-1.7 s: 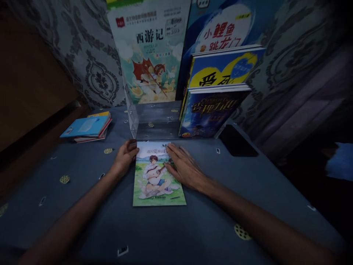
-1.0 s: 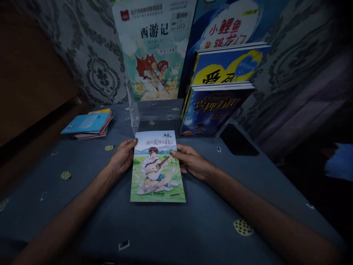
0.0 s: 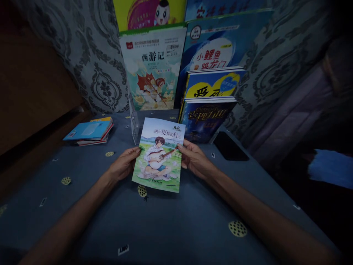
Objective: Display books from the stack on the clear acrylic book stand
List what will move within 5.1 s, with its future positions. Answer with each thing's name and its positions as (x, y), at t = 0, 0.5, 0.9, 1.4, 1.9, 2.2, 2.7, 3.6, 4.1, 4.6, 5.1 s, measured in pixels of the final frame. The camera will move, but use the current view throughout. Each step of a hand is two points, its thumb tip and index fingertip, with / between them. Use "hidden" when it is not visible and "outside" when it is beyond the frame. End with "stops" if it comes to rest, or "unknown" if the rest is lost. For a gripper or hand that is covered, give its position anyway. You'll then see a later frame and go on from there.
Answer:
green paperback with guitar-playing boy on cover: (160, 154) (161, 150) (163, 141) (159, 175) stops
left hand: (143, 150)/(149, 151) (142, 148)/(148, 148) (140, 149)/(147, 143) (147, 179)/(154, 171) (147, 181)/(155, 172) (146, 181)/(155, 170) (135, 168)/(147, 158) (171, 158)/(180, 156) (170, 198)/(187, 198) (149, 174)/(160, 169) (140, 164)/(149, 156)
right hand: (176, 145)/(169, 141) (179, 143)/(170, 137) (181, 146)/(172, 142) (178, 186)/(164, 183) (159, 162)/(154, 154) (168, 158)/(165, 149) (175, 161)/(172, 153) (177, 162)/(177, 141) (175, 162)/(172, 152) (166, 160)/(161, 158) (142, 208)/(132, 190)

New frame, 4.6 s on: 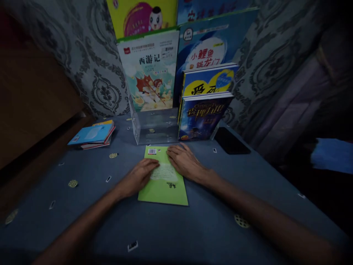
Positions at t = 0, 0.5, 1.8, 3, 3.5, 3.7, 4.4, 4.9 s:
green paperback with guitar-playing boy on cover: (162, 173) (162, 173) (162, 173) (161, 160) (162, 145) (160, 155) (158, 171) (155, 165)
left hand: (153, 172)/(163, 167) (144, 163)/(151, 155) (147, 211)/(152, 179) (140, 171)/(144, 162) (138, 137)/(144, 139) (138, 136)/(144, 140) (159, 166)/(156, 159) (163, 176)/(162, 179)
right hand: (169, 158)/(164, 156) (148, 205)/(137, 188) (170, 206)/(164, 179) (173, 164)/(165, 160) (171, 147)/(171, 155) (170, 146)/(165, 152) (172, 159)/(174, 159) (173, 157)/(170, 159)

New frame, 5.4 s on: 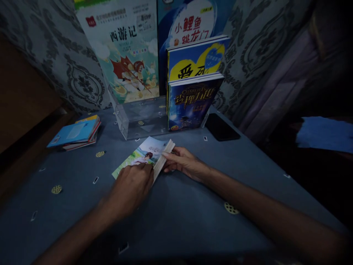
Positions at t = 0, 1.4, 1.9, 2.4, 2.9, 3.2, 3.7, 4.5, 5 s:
green paperback with guitar-playing boy on cover: (143, 161) (159, 168) (162, 173) (162, 173) (162, 173) (162, 177) (168, 187) (148, 165) (147, 165)
left hand: (152, 172)/(151, 178) (140, 155)/(137, 144) (142, 156)/(145, 148) (142, 156)/(145, 148) (145, 152)/(146, 149) (158, 141)/(154, 144) (166, 141)/(159, 149) (169, 154)/(165, 150) (167, 156)/(164, 159)
right hand: (159, 154)/(158, 153) (165, 144)/(162, 147) (166, 148)/(160, 145) (170, 149)/(160, 144) (170, 150)/(163, 142) (169, 155)/(169, 145) (169, 153)/(168, 146) (169, 149)/(173, 150) (179, 144)/(179, 143)

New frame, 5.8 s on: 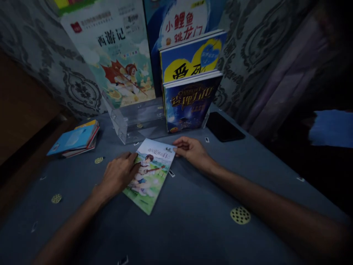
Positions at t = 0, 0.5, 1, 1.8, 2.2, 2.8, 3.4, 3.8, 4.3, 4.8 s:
green paperback with guitar-playing boy on cover: (151, 172) (150, 169) (151, 171) (150, 179) (135, 183) (120, 187) (136, 164) (138, 155) (137, 153) (108, 82)
left hand: (138, 162)/(137, 158) (154, 205)/(160, 189) (143, 181)/(144, 169) (133, 167)/(133, 166) unknown
right hand: (172, 149)/(174, 144) (176, 151)/(171, 149) (169, 177)/(165, 172) (163, 177)/(159, 161) (145, 181)/(142, 168) (114, 184)/(119, 162) (146, 155)/(144, 130) (154, 141)/(147, 124) (151, 143)/(144, 129) (133, 78)/(124, 64)

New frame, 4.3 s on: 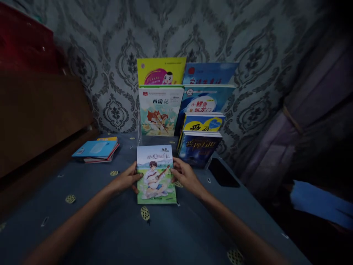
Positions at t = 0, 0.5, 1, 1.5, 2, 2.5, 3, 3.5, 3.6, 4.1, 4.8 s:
green paperback with guitar-playing boy on cover: (156, 174) (157, 125) (158, 119) (157, 127) (156, 129) (156, 130) (156, 131) (155, 135) stops
blue paperback with girl in overalls on cover: (95, 149) (95, 149) (95, 149) (95, 149) (95, 149) (95, 149) (95, 149) (95, 149) (95, 149) (96, 148) (105, 164)
left hand: (147, 176)/(146, 162) (142, 130)/(142, 119) (143, 125)/(144, 117) (144, 129)/(144, 126) (142, 125)/(141, 123) (141, 126)/(141, 127) (141, 123)/(142, 128) (141, 129)/(141, 130) (140, 131)/(141, 132) (115, 154)/(107, 147) (109, 179)/(113, 168)
right hand: (169, 169)/(164, 157) (174, 128)/(171, 120) (174, 123)/(170, 118) (171, 130)/(168, 126) (168, 136)/(168, 121) (168, 139)/(166, 127) (168, 138)/(164, 129) (169, 144)/(166, 134) (168, 144)/(166, 135) (166, 157)/(162, 150) (162, 180)/(156, 174)

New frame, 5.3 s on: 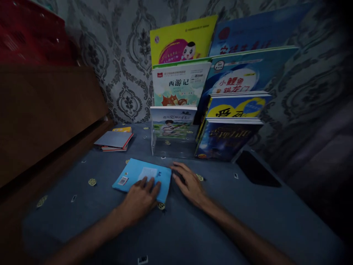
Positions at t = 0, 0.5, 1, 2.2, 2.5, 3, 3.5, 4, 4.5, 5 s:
blue paperback with girl in overalls on cover: (143, 179) (165, 195) (167, 195) (192, 189) (188, 201) stops
left hand: (158, 201)/(161, 184) (156, 189)/(159, 182) (145, 182)/(148, 175) (165, 166)/(160, 167) (162, 183)/(159, 187) (164, 176)/(166, 169) (167, 180)/(172, 174) (179, 236)/(188, 216) (184, 241)/(188, 221) (177, 234)/(178, 216)
right hand: (175, 174)/(168, 168) (171, 184)/(161, 178) (181, 189)/(173, 183) (203, 179)/(199, 182) (195, 189)/(204, 198) (170, 185)/(163, 173) (193, 183)/(185, 172) (193, 202)/(186, 185) (222, 242)/(204, 225) (211, 229)/(197, 213)

